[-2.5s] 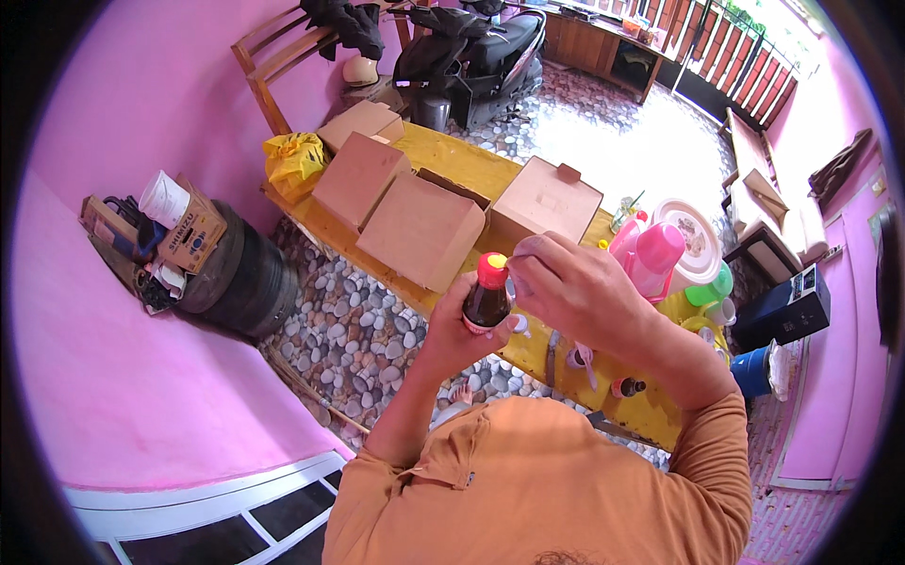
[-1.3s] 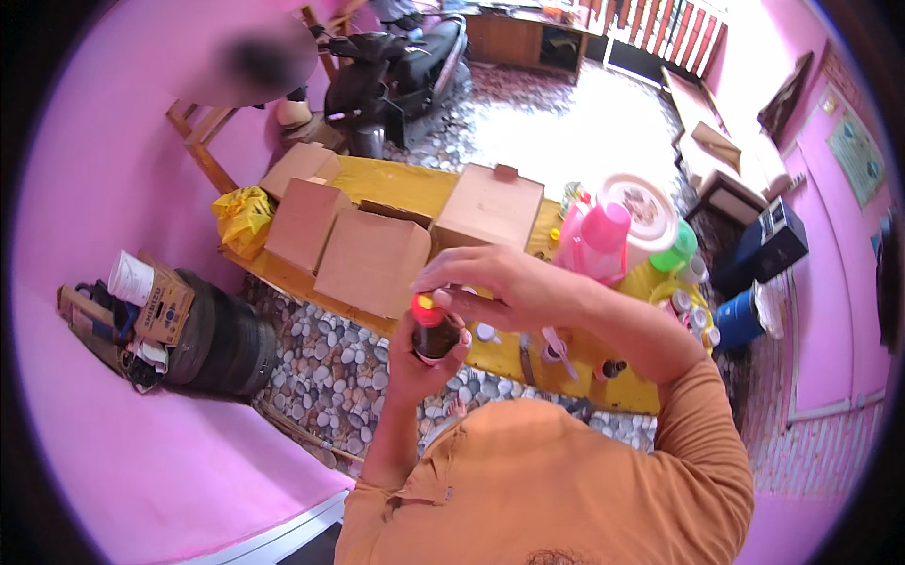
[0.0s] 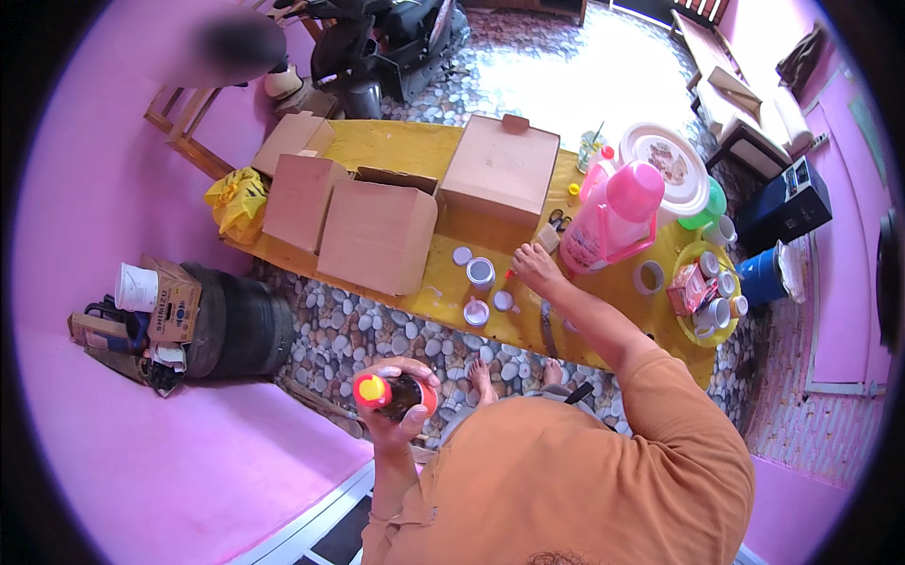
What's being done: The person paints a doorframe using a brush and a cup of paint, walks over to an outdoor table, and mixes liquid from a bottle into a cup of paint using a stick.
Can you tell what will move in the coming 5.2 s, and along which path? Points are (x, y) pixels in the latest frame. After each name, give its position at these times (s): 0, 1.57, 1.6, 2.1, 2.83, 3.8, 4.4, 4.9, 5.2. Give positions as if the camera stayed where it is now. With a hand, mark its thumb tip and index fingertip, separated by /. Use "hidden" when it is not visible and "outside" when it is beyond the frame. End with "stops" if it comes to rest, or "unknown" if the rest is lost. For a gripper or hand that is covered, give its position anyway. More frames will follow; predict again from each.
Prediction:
brown glass bottle: (402, 397) (382, 392) (382, 390) (364, 374) (336, 390) (390, 358) (500, 323) (535, 313) (547, 325)
yellow bottle cap: (371, 388) (353, 379) (352, 377) (336, 362) (315, 387) (382, 337) (501, 289) (551, 280) (564, 287)
red plastic bottle seal: (378, 397) (361, 387) (360, 385) (343, 370) (319, 394) (383, 348) (498, 301) (543, 292) (563, 300)
wooden paintbrush with red tip: (542, 244) (501, 133) (505, 132) (513, 91) (389, 120) (399, 145) stops
left hand: (429, 411)/(391, 369) (405, 401)/(374, 368) (404, 399)/(373, 366) (384, 383)/(354, 354) (361, 394)/(327, 373) (425, 359)/(391, 329) (535, 329)/(502, 291) (571, 322)/(541, 281) (582, 323)/(552, 292)
right hand: (521, 269)/(520, 264) (526, 143)/(522, 142) (527, 139)/(522, 138) (510, 115)/(514, 112) (411, 115)/(416, 126) (389, 329)/(374, 304) (531, 329)/(536, 312) (566, 327)/(583, 304) (550, 321)/(582, 305)

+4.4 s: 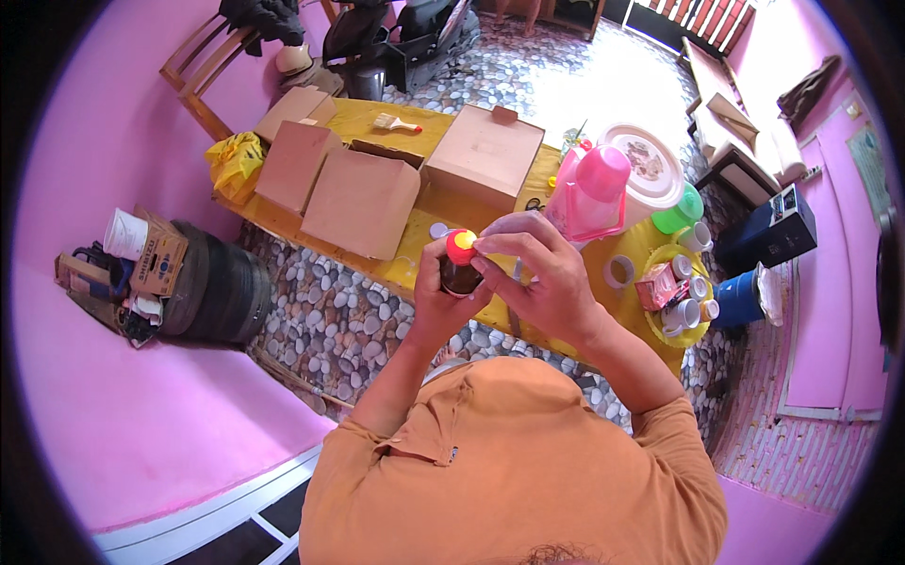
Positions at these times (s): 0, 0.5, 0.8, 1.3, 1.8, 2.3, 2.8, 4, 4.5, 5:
brown glass bottle: (460, 273) (493, 266) (504, 278) (499, 270) (492, 263) (491, 252) (499, 260) (478, 249) (476, 250) (459, 244)
yellow bottle cap: (464, 240) (511, 236) (522, 243) (513, 231) (505, 223) (498, 215) (512, 224) (486, 210) (483, 211) (466, 203)
red plastic bottle seal: (460, 251) (503, 247) (518, 249) (509, 241) (501, 235) (494, 230) (506, 237) (481, 224) (477, 226) (460, 222)
left hand: (493, 283)/(464, 242) (528, 280)/(502, 236) (540, 283)/(510, 244) (536, 276)/(499, 241) (529, 268)/(489, 232) (524, 260)/(484, 226) (532, 272)/(497, 235) (513, 256)/(473, 223) (510, 260)/(473, 224) (498, 248)/(457, 213)
right hand: (483, 264)/(487, 244) (516, 265)/(531, 240) (501, 258)/(531, 244) (492, 239)/(520, 237) (482, 228)/(494, 223) (508, 235)/(520, 215) (530, 246)/(538, 234) (502, 236)/(504, 213) (499, 236)/(502, 221) (476, 255)/(483, 244)

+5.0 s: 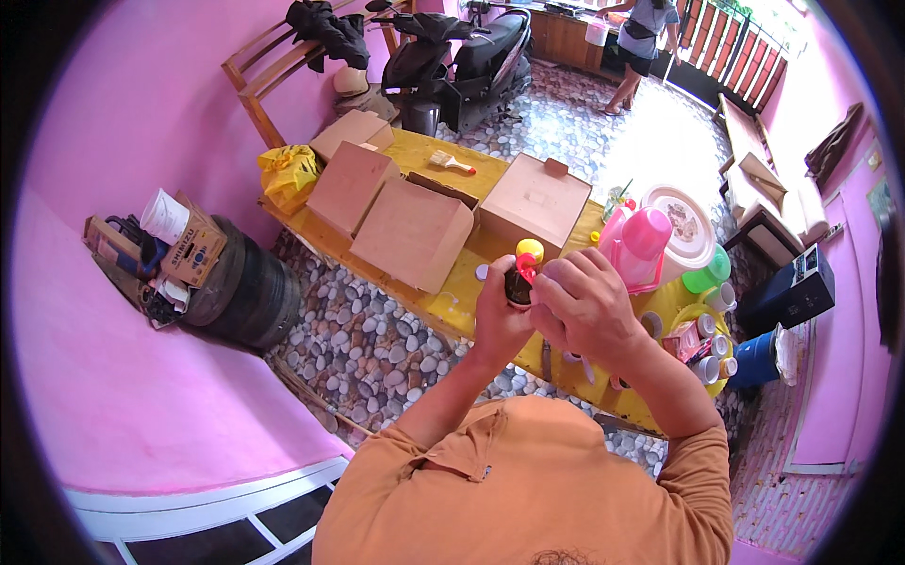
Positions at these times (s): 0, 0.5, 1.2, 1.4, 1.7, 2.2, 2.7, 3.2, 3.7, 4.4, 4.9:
brown glass bottle: (519, 287) (535, 304) (554, 338) (541, 336) (508, 328) (486, 320) (499, 320) (485, 321) (512, 325) stops
yellow bottle cap: (529, 250) (541, 276) (555, 310) (560, 320) (519, 306) (497, 297) (512, 301) (491, 301) (526, 300) hidden hidden
red plastic bottle seal: (526, 267) (540, 289) (558, 320) (542, 317) (497, 307) (477, 298) (485, 248) (532, 385) hidden hidden hidden
left hand: (553, 294)/(520, 258) (564, 318)/(543, 276) (573, 359)/(576, 318) (559, 357)/(560, 322) (530, 345)/(522, 313) (512, 332)/(501, 298) (518, 331)/(506, 298) (512, 331)/(494, 300) (540, 330)/(512, 300) (549, 335)/(527, 296) (543, 327)/(523, 293)
right hand: (542, 298)/(550, 289) (563, 313)/(542, 260) (566, 322)/(564, 311) (539, 252)/(514, 237) (484, 217)/(480, 200) (488, 303)/(479, 298) (492, 261)/(491, 263) (537, 370)/(536, 360) (509, 294)/(546, 311) (519, 296)/(541, 286) (520, 309)/(546, 280)

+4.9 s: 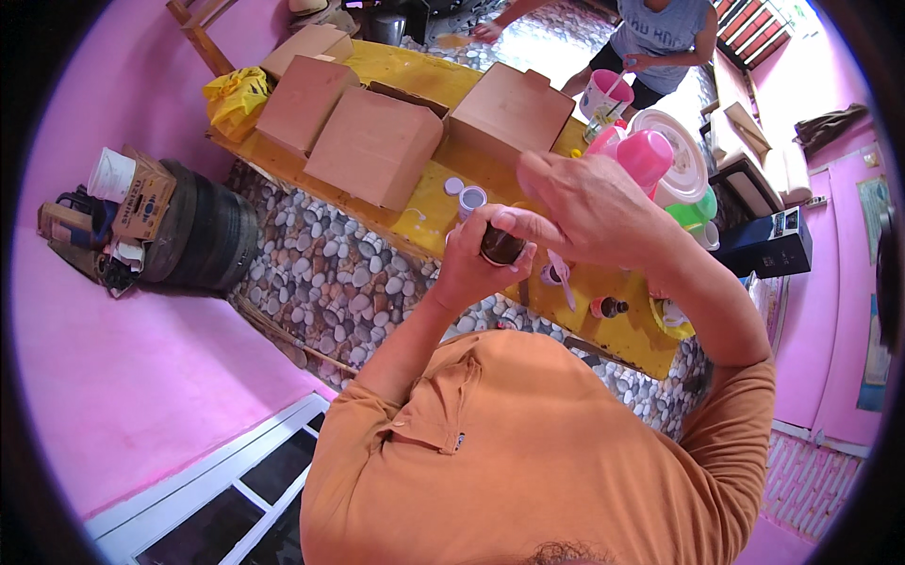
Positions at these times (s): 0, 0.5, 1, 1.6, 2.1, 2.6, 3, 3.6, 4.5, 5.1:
brown glass bottle: (502, 243) (499, 238) (492, 235) (500, 229) (501, 234) (490, 250) (502, 259) (515, 261) (512, 293) (495, 318)
yellow bottle cap: hidden (517, 212) (509, 199) (515, 206) (548, 188) hidden hidden hidden hidden (615, 295)
white plastic bottle plug: hidden hidden hidden hidden (513, 215) (494, 237) (512, 247) (529, 252) (535, 286) (518, 309)
left hand: (531, 251)/(510, 211) (525, 249)/(504, 210) (527, 244)/(499, 202) (529, 243)/(506, 203) (522, 243)/(507, 213) (516, 258)/(499, 227) (527, 273)/(514, 237) (533, 278)/(531, 243) (525, 327)/(541, 292) (507, 347)/(526, 308)
right hand: (513, 230)/(545, 197) (524, 245)/(522, 197) (505, 219)/(537, 193) (527, 234)/(502, 201) (556, 189)/(541, 176) (586, 265)/(589, 253) (591, 267)/(592, 265) (561, 232)/(535, 213) (556, 271)/(538, 271) (528, 295)/(507, 288)

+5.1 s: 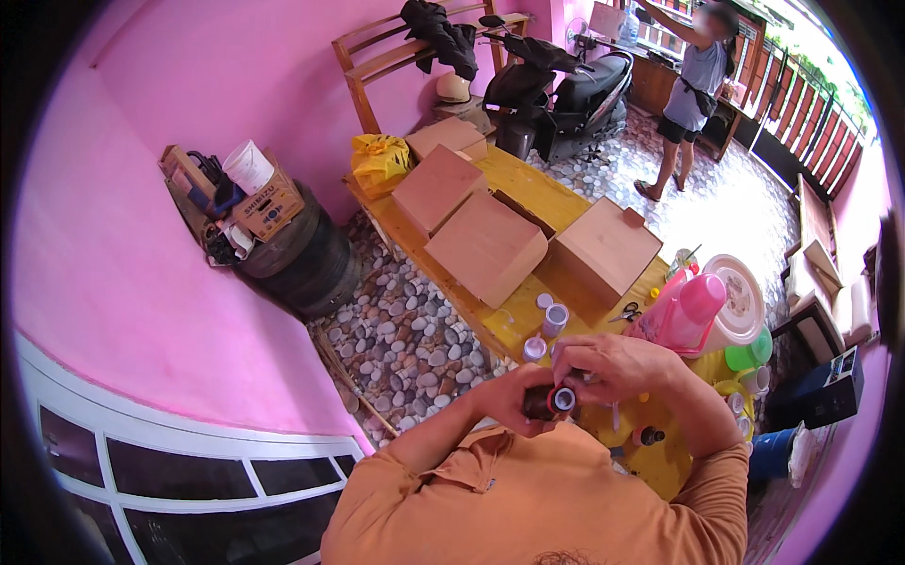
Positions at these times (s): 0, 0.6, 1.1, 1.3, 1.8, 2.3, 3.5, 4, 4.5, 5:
brown glass bottle: (544, 403) (532, 412) (535, 425) (538, 422) (534, 390) (527, 358) (529, 324) (514, 325) (501, 326) (473, 358)
white plastic bottle plug: (564, 400) (548, 406) (553, 420) (555, 414) hidden hidden (538, 303) (524, 303) (511, 304) hidden
left hand: (547, 428)/(571, 401) (541, 442)/(553, 420) (543, 454)/(549, 438) (546, 449)/(557, 431) (552, 409)/(559, 381) (557, 367)/(550, 340) (551, 342)/(547, 316) (538, 329)/(524, 312) (524, 333)/(512, 313) (496, 363)/(482, 335)
right hand: (575, 387)/(560, 377) (562, 395)/(543, 394) (537, 408)/(532, 409) (536, 410)/(523, 412) (529, 379)/(552, 360) (545, 357)/(541, 344) (535, 261)/(537, 267) (485, 359)/(456, 331) (530, 358)/(531, 347) (444, 333)/(460, 328)

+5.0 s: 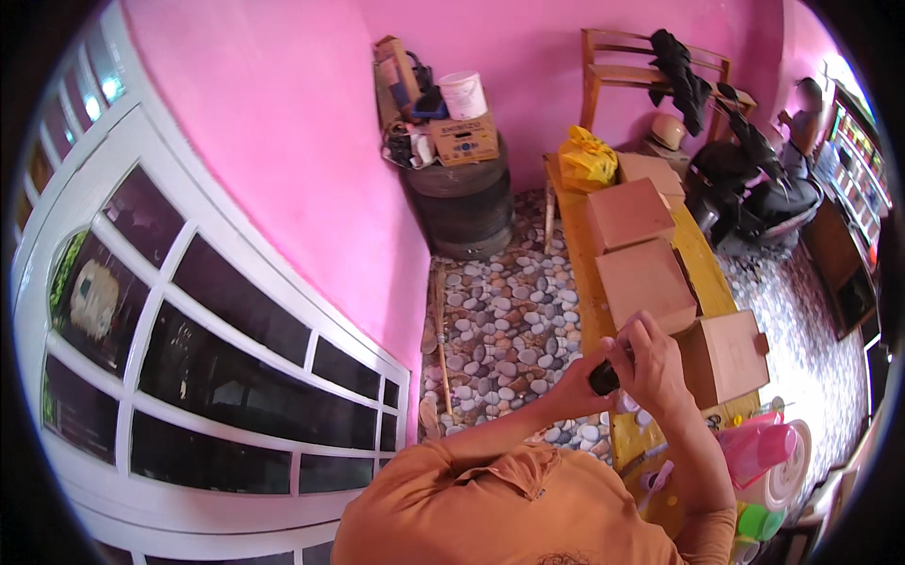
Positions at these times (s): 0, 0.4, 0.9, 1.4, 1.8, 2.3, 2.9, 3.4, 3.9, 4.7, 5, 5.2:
brown glass bottle: (605, 377) (556, 381) (491, 391) (486, 396) (520, 393) (541, 400) (561, 388) (611, 385) (607, 390) stops
left hand: (619, 393)/(625, 362) (574, 392)/(574, 362) (515, 400)/(510, 381) (508, 403)/(503, 387) (541, 405)/(536, 384) (565, 407)/(562, 391) (583, 401)/(580, 377) (622, 407)/(625, 382) (611, 403)/(621, 386) stops
right hand: (613, 342)/(628, 347) (551, 356)/(564, 352) (469, 368)/(484, 365) (463, 381)/(474, 375) (511, 364)/(531, 362) (403, 361)/(344, 249) (690, 336)/(679, 347) (641, 461)/(642, 457) (634, 444)/(643, 439) (629, 453)/(637, 450) stops

